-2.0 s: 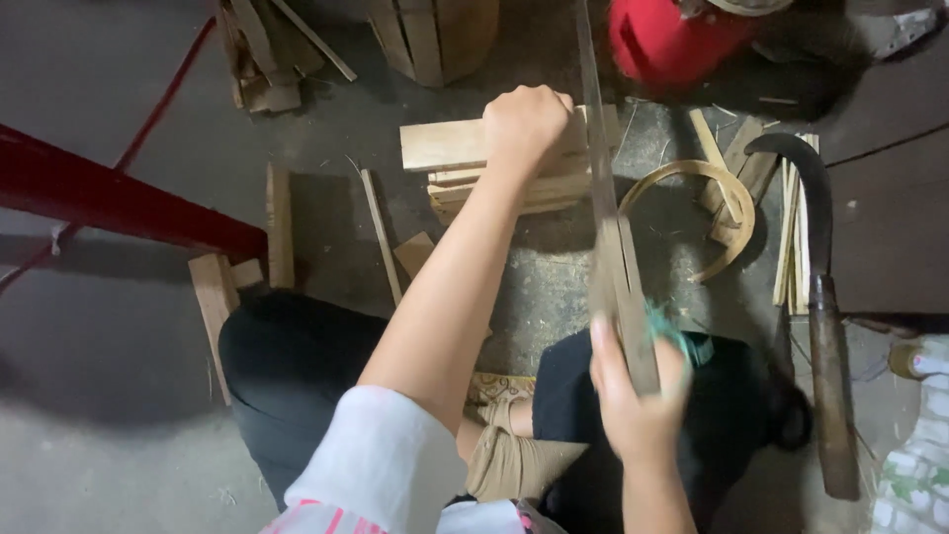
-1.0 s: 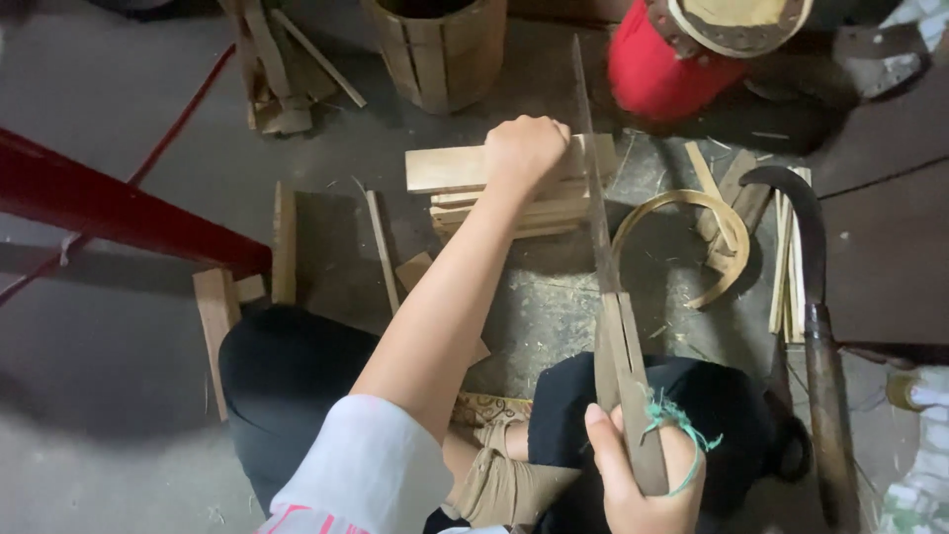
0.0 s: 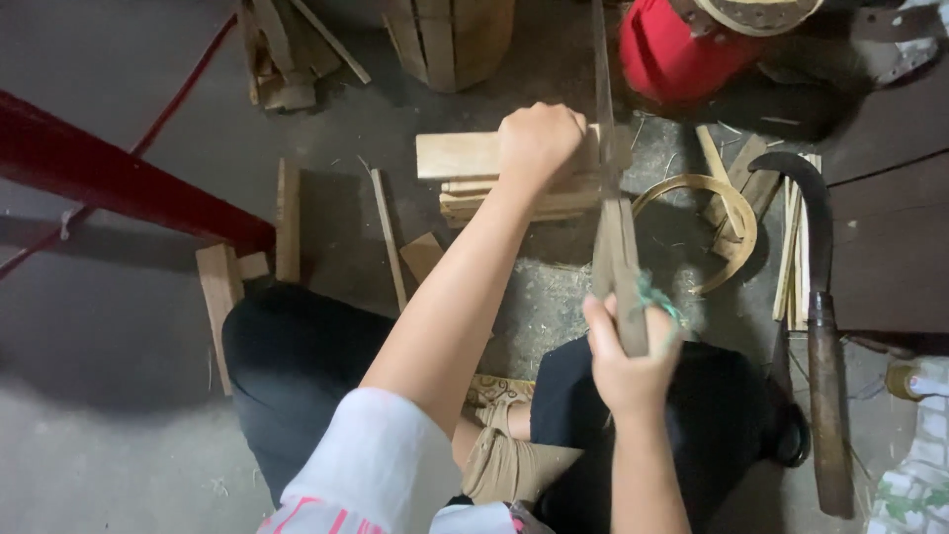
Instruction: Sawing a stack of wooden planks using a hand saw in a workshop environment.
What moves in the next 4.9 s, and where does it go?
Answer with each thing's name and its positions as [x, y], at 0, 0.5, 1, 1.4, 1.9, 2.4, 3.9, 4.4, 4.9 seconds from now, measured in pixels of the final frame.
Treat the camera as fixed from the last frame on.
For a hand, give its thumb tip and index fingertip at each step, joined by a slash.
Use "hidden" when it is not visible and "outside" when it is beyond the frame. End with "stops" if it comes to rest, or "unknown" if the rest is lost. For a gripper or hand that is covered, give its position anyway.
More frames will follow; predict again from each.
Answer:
hand saw with wooden handle: [609, 181] [609, 201] [612, 231] [614, 280] [609, 237] [608, 206] [610, 253] [612, 276] [608, 289]
right hand: [592, 315]/[601, 331] [588, 329]/[598, 351] [590, 362]/[598, 382] [589, 428]/[599, 438] [582, 378]/[592, 393] [586, 341]/[597, 360] [587, 389]/[597, 408] [589, 416]/[599, 429] [586, 428]/[597, 443]

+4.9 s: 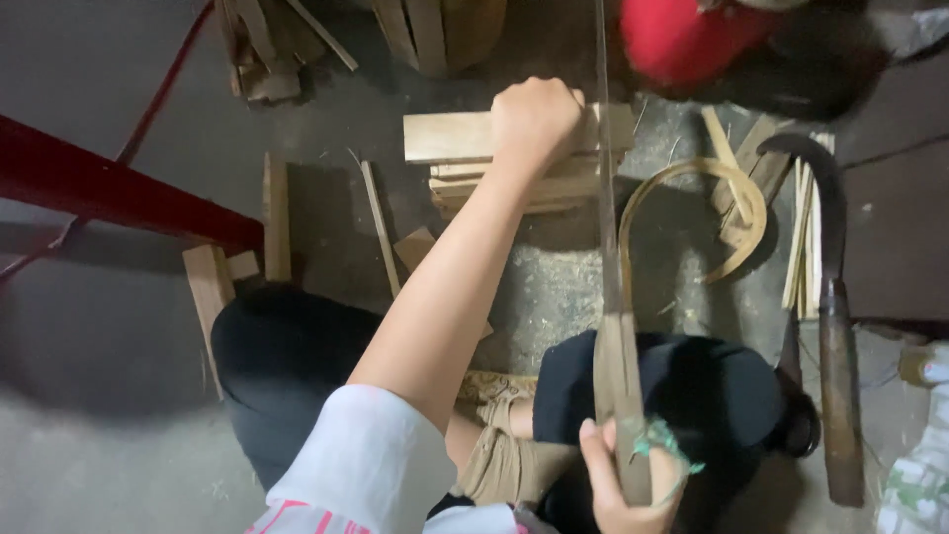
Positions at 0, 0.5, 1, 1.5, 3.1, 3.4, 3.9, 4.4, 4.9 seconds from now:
hand saw with wooden handle: [611, 279] [611, 279] [621, 233] [615, 175] hidden [661, 273] [643, 282] [625, 291] [617, 261]
right hand: [589, 424]/[601, 438] [587, 430]/[599, 445] [604, 388]/[628, 386] [599, 314]/[613, 329] unknown

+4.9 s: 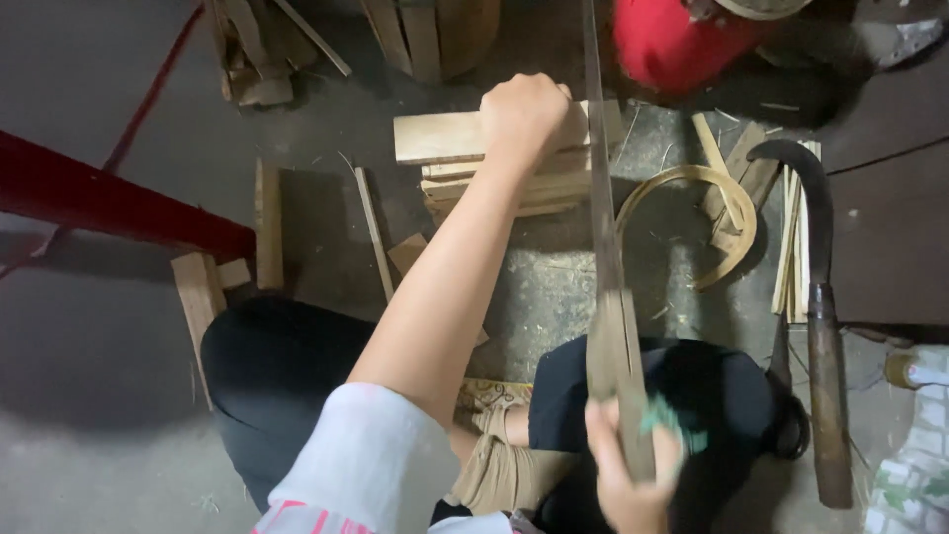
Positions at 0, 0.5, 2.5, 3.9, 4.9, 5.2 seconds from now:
hand saw with wooden handle: [608, 264] [609, 234] [623, 293] [616, 214] [606, 218] [610, 226]
left hand: [553, 90]/[538, 113] [556, 91]/[540, 111] [560, 98]/[544, 121] [570, 100]/[552, 121] stops
right hand: [591, 414]/[598, 431] [615, 397]/[624, 375] [628, 452]/[647, 445] [602, 367]/[609, 377] [581, 370]/[589, 386] [592, 379]/[600, 388]

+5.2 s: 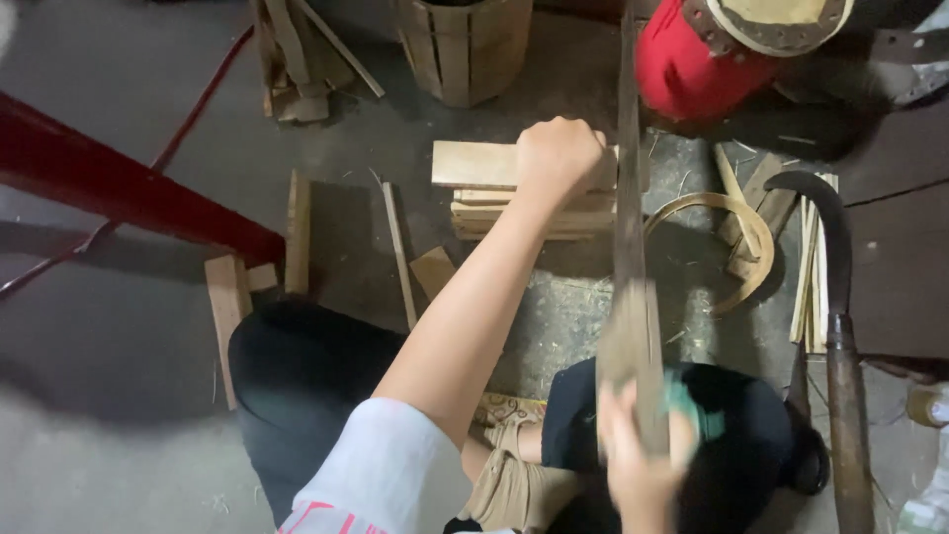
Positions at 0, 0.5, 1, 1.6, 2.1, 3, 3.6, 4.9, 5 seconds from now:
hand saw with wooden handle: [629, 255] [619, 280] [631, 277] [625, 293] [631, 335] [626, 214] [633, 202] [624, 278] [629, 302]
right hand: [608, 406]/[615, 415] [590, 420]/[601, 431] [616, 420]/[626, 426] [602, 444]/[614, 459] [606, 501]/[621, 508] [604, 352]/[613, 366] [616, 338]/[625, 349] [596, 420]/[609, 430] [601, 447]/[612, 458]

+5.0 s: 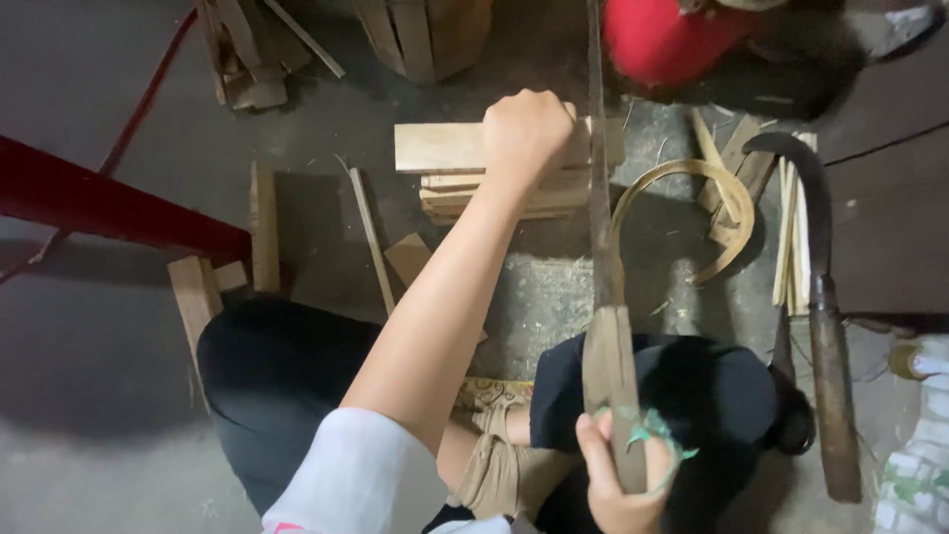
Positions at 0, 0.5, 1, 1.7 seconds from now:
hand saw with wooden handle: [603, 274] [599, 262] [598, 270] [606, 174]
right hand: [581, 422]/[593, 432] [580, 398]/[588, 408] [571, 410]/[579, 423] [578, 324]/[589, 334]

